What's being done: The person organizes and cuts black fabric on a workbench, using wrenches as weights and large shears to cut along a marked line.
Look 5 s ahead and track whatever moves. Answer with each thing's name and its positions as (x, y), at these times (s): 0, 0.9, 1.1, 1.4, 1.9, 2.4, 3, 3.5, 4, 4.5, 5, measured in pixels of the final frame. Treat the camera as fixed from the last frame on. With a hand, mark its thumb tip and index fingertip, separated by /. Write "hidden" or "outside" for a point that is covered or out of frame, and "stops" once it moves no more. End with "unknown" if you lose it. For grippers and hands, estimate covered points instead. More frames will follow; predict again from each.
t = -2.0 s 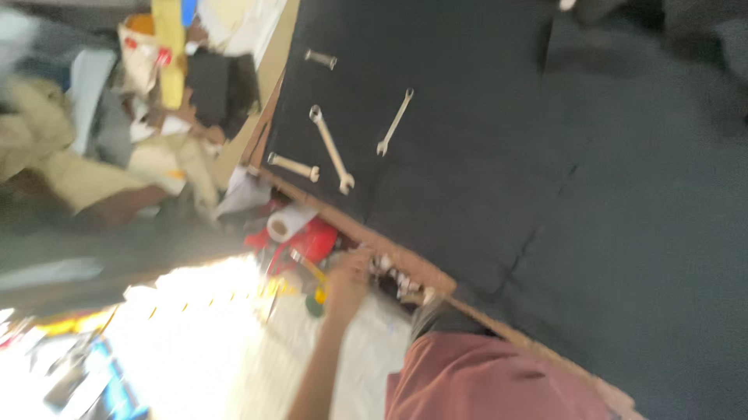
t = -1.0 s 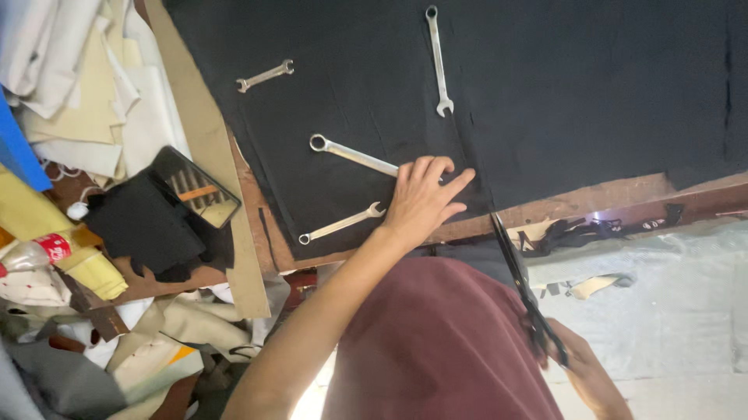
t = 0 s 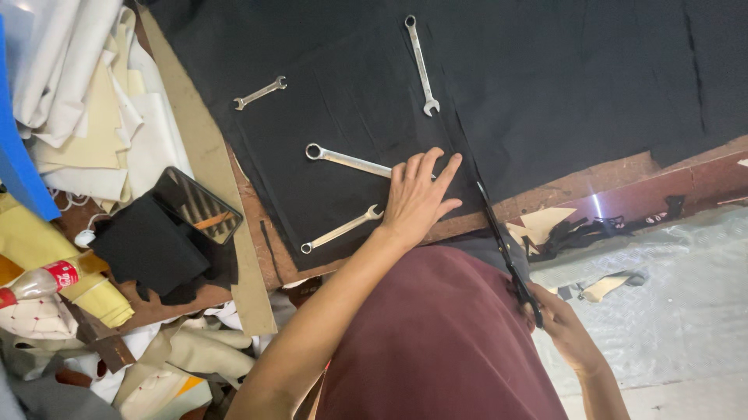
large black-handled shears: (505, 249) (497, 231) (494, 228) (490, 219) (485, 200) (480, 180) (471, 154) (467, 145) (460, 130) (456, 116) (455, 109)
left hand: (459, 202)/(459, 156) (459, 207)/(449, 149) (460, 207)/(448, 149) (459, 206)/(448, 149) (459, 201)/(446, 140) (460, 198)/(444, 137) (458, 195)/(443, 132) (440, 144)/(429, 107) (408, 72)/(396, 38) stops
right hand: (540, 311)/(519, 282) (512, 289)/(501, 274) (509, 279)/(498, 266) (506, 273)/(494, 260) (497, 247)/(484, 239) (493, 225)/(482, 224) (483, 200)/(473, 191) (477, 190)/(469, 185) (470, 175)/(462, 171) (465, 156)/(456, 156) (464, 151)/(457, 151)

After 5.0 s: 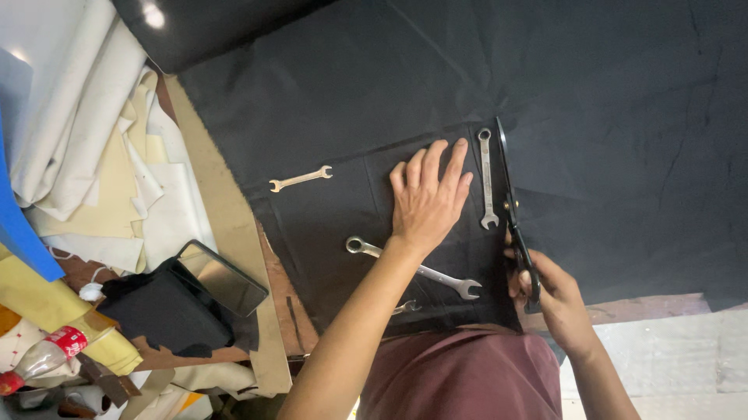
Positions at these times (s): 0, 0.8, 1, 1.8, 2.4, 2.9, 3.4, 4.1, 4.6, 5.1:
large black-handled shears: (513, 213) (633, 81) (629, 54) (611, 54) (561, 66) (533, 71) (500, 77) (480, 82) (435, 93) (413, 97)
left hand: (470, 177)/(463, 143) (474, 160)/(461, 132) (475, 156)/(463, 129) (485, 156)/(469, 129) (490, 156)/(470, 127) (488, 160)/(472, 125) (489, 155)/(481, 123) (492, 152)/(483, 123) (496, 139)/(477, 119) (496, 138)/(477, 119)
right hand: (521, 271)/(507, 255) (708, 86)/(677, 102) (719, 58)/(678, 63) (670, 30)/(654, 55) (637, 38)/(601, 61) (619, 60)/(567, 69) (601, 55)/(551, 64) (569, 61)/(514, 70) (518, 74)/(470, 82) (478, 84)/(442, 88)

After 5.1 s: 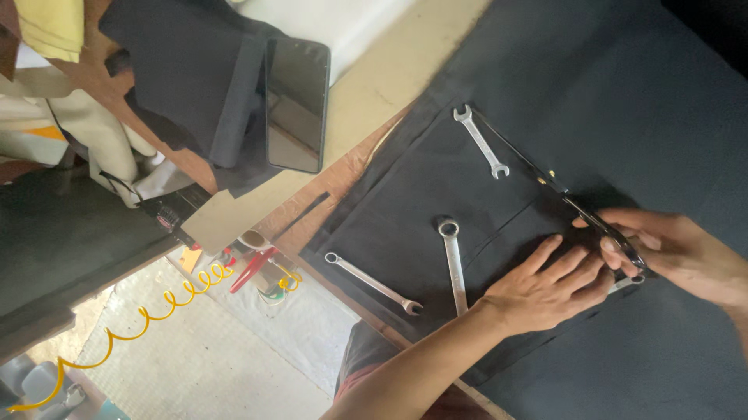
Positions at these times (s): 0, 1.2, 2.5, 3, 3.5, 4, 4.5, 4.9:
large black-handled shears: (563, 194) (594, 171) (542, 416) (537, 417) outside (524, 412) (516, 410) (508, 401)
left hand: (594, 300)/(604, 276) (608, 299)/(620, 274) (451, 384)/(452, 360) (442, 383)/(439, 360) (409, 371)/(406, 337) (432, 358)/(435, 339) (437, 352)/(442, 345) (436, 354)/(439, 345)
right hand: (619, 251)/(589, 217) (630, 241)/(601, 219) outside outside outside outside outside outside

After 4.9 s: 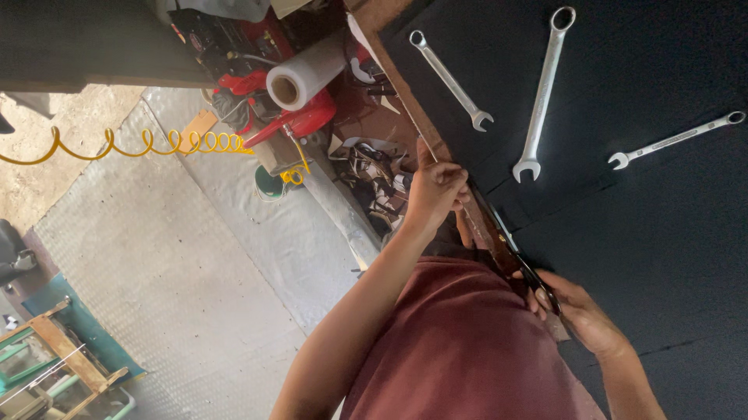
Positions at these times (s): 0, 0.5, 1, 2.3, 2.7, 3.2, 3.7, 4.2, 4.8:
large black-handled shears: (513, 249) (509, 241) (503, 231) (494, 205) (485, 198) (480, 190) (473, 179) (469, 172) (465, 174)
left hand: (466, 173)/(466, 174) (463, 172)/(465, 174) (457, 171)/(458, 172) (429, 172)/(430, 175) (425, 168)/(427, 170) (424, 164)/(425, 166) (424, 164)/(425, 166) (426, 154)/(426, 154) (419, 148)/(421, 142)
right hand: (537, 292)/(517, 281) (531, 288)/(513, 269) (527, 277)/(511, 263) (513, 239)/(496, 228) (503, 233)/(489, 224) (498, 227)/(485, 218) (493, 218)/(480, 208) (489, 208)/(474, 201) (486, 216)/(472, 207)

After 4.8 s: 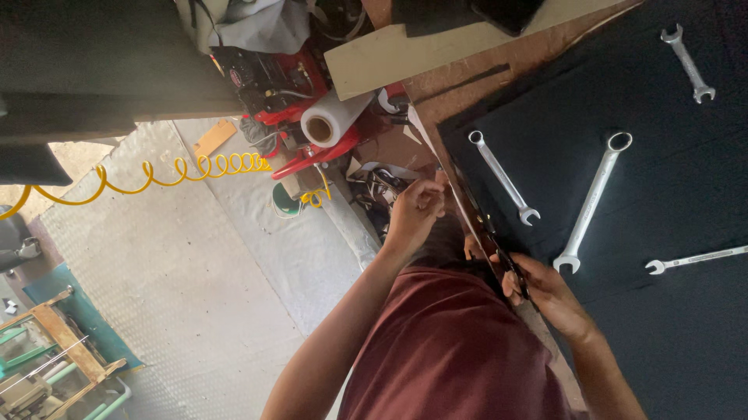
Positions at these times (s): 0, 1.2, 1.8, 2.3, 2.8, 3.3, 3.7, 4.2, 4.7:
large black-handled shears: (486, 229) (482, 208) (482, 235) (467, 241) (414, 249) (404, 210) (391, 182) (398, 170) (420, 154)
narrow black fabric strip: hidden hidden hidden (551, 47) (559, 65) (557, 60) (550, 62) (538, 69) (548, 67)
left hand: (439, 197)/(440, 190) (438, 197)/(439, 191) (423, 153)/(424, 140) (468, 110)/(465, 95) (473, 121)/(479, 105) (462, 118)/(469, 106) (458, 119)/(466, 105) (452, 119)/(462, 106) (446, 122)/(455, 109)
right hand: (507, 276)/(491, 262) (502, 253)/(486, 241) (508, 300)/(494, 274) (487, 280)/(478, 267) (402, 299)/(409, 279) (373, 247)/(380, 236) (354, 205)/(356, 194) (359, 188)/(362, 178) (379, 174)/(381, 163)

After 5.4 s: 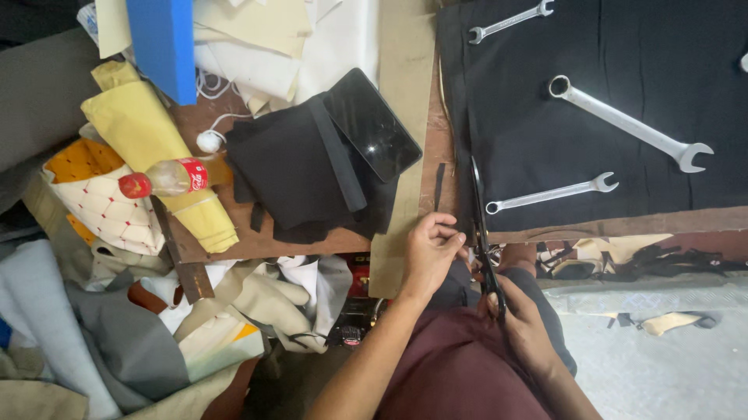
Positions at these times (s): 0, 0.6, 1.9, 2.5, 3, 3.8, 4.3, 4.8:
large black-handled shears: (484, 239) (477, 197) (467, 133) (465, 122) (550, 154) outside outside outside
narrow black fabric strip: (458, 146) (455, 151) (449, 148) (446, 158) (445, 239) hidden hidden hidden
left hand: (464, 236)/(457, 222) (459, 237)/(452, 224) (456, 242)/(449, 230) (453, 249)/(447, 237) (427, 305)/(430, 302) (438, 251)/(427, 259) (458, 160)/(427, 150) (452, 142)/(432, 143)
right hand: (490, 294)/(476, 278) (483, 258)/(470, 253) (474, 186)/(459, 181) (470, 165)/(457, 162) (561, 206)/(541, 200) outside outside outside

